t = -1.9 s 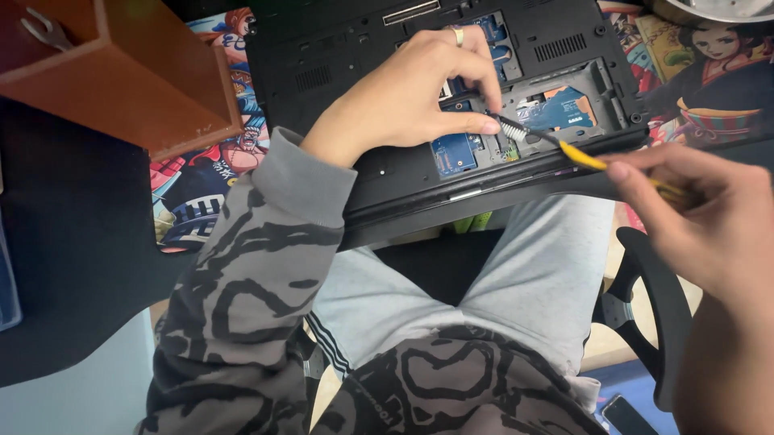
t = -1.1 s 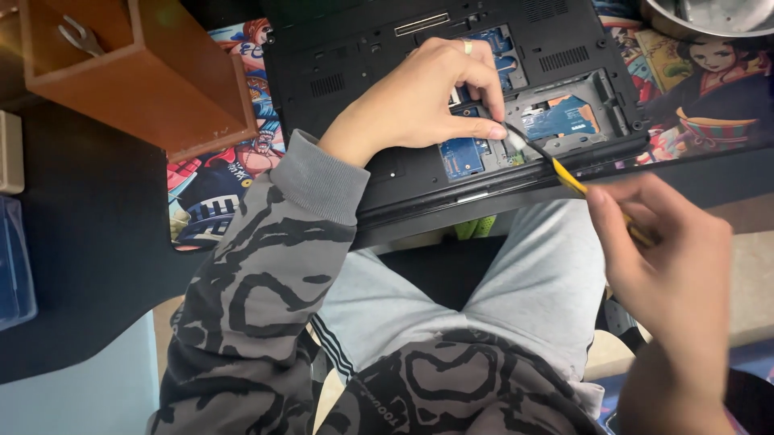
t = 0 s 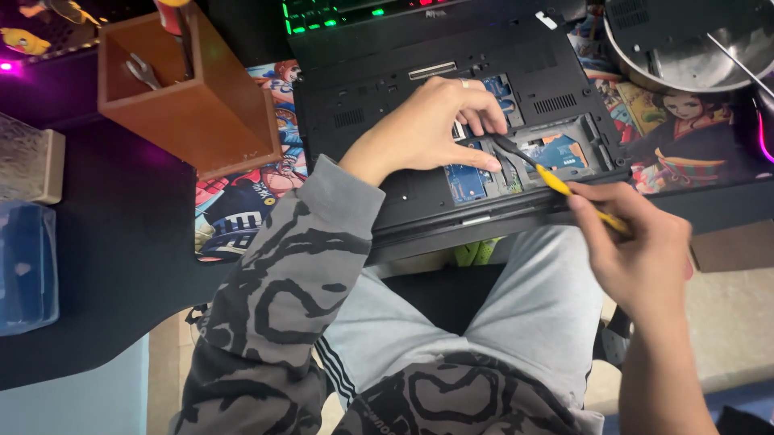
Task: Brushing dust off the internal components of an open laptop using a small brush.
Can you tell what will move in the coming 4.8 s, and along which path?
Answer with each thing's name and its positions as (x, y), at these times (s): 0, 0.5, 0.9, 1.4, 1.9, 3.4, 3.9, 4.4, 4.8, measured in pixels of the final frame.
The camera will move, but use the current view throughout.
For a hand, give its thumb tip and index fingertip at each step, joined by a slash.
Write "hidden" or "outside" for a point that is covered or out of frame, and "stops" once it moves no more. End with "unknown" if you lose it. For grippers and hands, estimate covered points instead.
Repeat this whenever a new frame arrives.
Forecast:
small yellow and black brush: (558, 184) (581, 157) (597, 135) (613, 128) (629, 125) (623, 170) (601, 169) (590, 179) (600, 190)
right hand: (577, 197)/(574, 194) (605, 167)/(610, 149) (623, 139)/(632, 116) (639, 129)/(649, 105) (662, 128)/(667, 106) (656, 183)/(649, 168) (631, 180)/(627, 166) (623, 189)/(617, 172) (636, 195)/(627, 182)

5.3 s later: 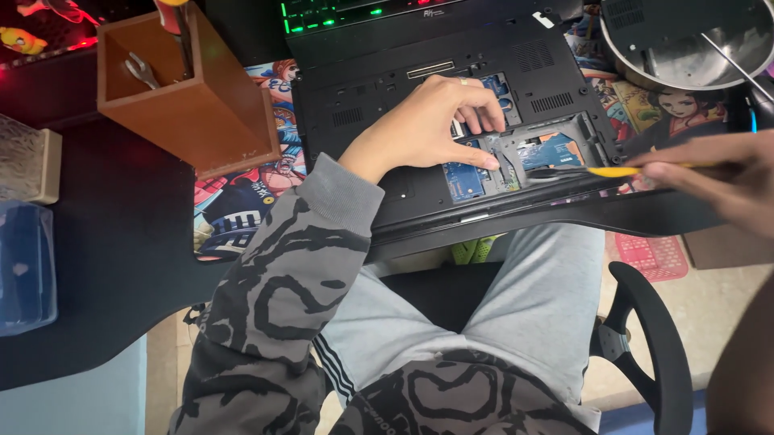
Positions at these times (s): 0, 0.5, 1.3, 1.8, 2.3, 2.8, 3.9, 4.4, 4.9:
small yellow and black brush: (614, 172) (652, 158) (679, 174) (634, 151) (611, 162) (592, 173) (565, 169) (598, 148) (631, 157)
right hand: (648, 169)/(634, 160) (690, 156)/(678, 155) (718, 182)/(703, 168) (661, 159)/(658, 149) (636, 174)/(637, 162) (613, 185)/(613, 169) (589, 181)/(584, 165) (625, 156)/(630, 133) (653, 170)/(653, 156)

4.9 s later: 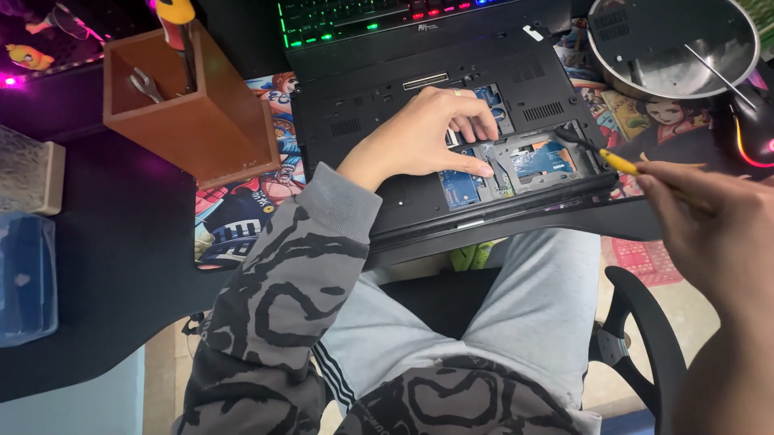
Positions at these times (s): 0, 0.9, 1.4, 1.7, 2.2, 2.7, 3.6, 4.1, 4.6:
small yellow and black brush: (622, 164) (594, 193) (613, 179) (612, 187) (638, 180) (619, 185) (613, 185) (602, 174) (582, 174)
right hand: (644, 177)/(643, 163) (628, 205)/(616, 191) (642, 193)/(638, 176) (646, 198)/(637, 178) (665, 190)/(655, 173) (656, 191)/(637, 176) (649, 185)/(631, 172) (634, 181)/(627, 172) (608, 186)/(603, 168)

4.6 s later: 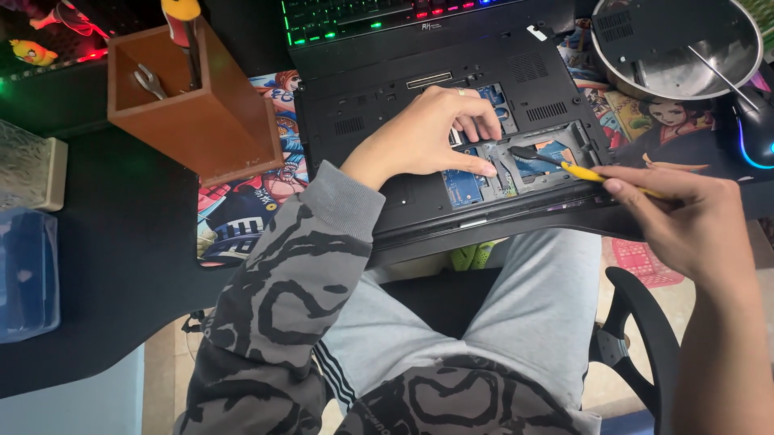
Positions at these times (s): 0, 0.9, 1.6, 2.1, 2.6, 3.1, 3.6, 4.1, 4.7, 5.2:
small yellow and black brush: (587, 174) (581, 180) (592, 180) (596, 181) (600, 188) (603, 182) (622, 170) (645, 183) (607, 163) (602, 150)
right hand: (612, 186)/(608, 168) (610, 194)/(604, 174) (622, 194)/(618, 172) (632, 198)/(622, 178) (634, 203)/(624, 185) (641, 193)/(633, 176) (656, 181)/(650, 164) (680, 196)/(670, 171) (634, 176)/(638, 152) (629, 155)/(635, 135)

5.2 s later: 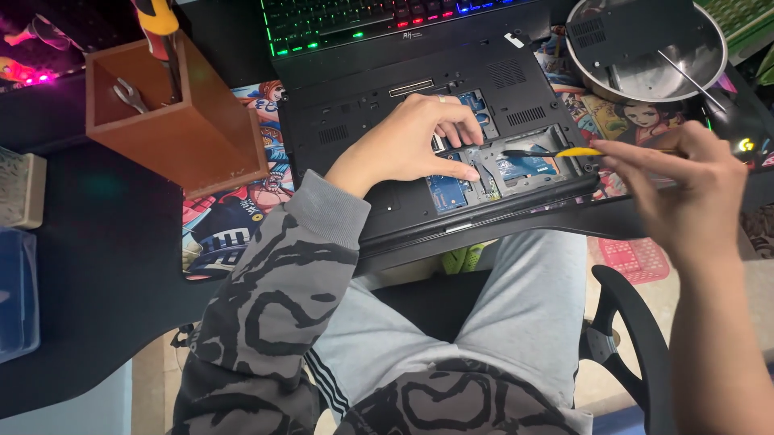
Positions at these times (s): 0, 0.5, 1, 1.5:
small yellow and black brush: (580, 152) (578, 149) (597, 139) (613, 153)
right hand: (606, 156)/(611, 137) (600, 151)/(605, 131) (623, 141)/(628, 121) (642, 164)/(641, 144)

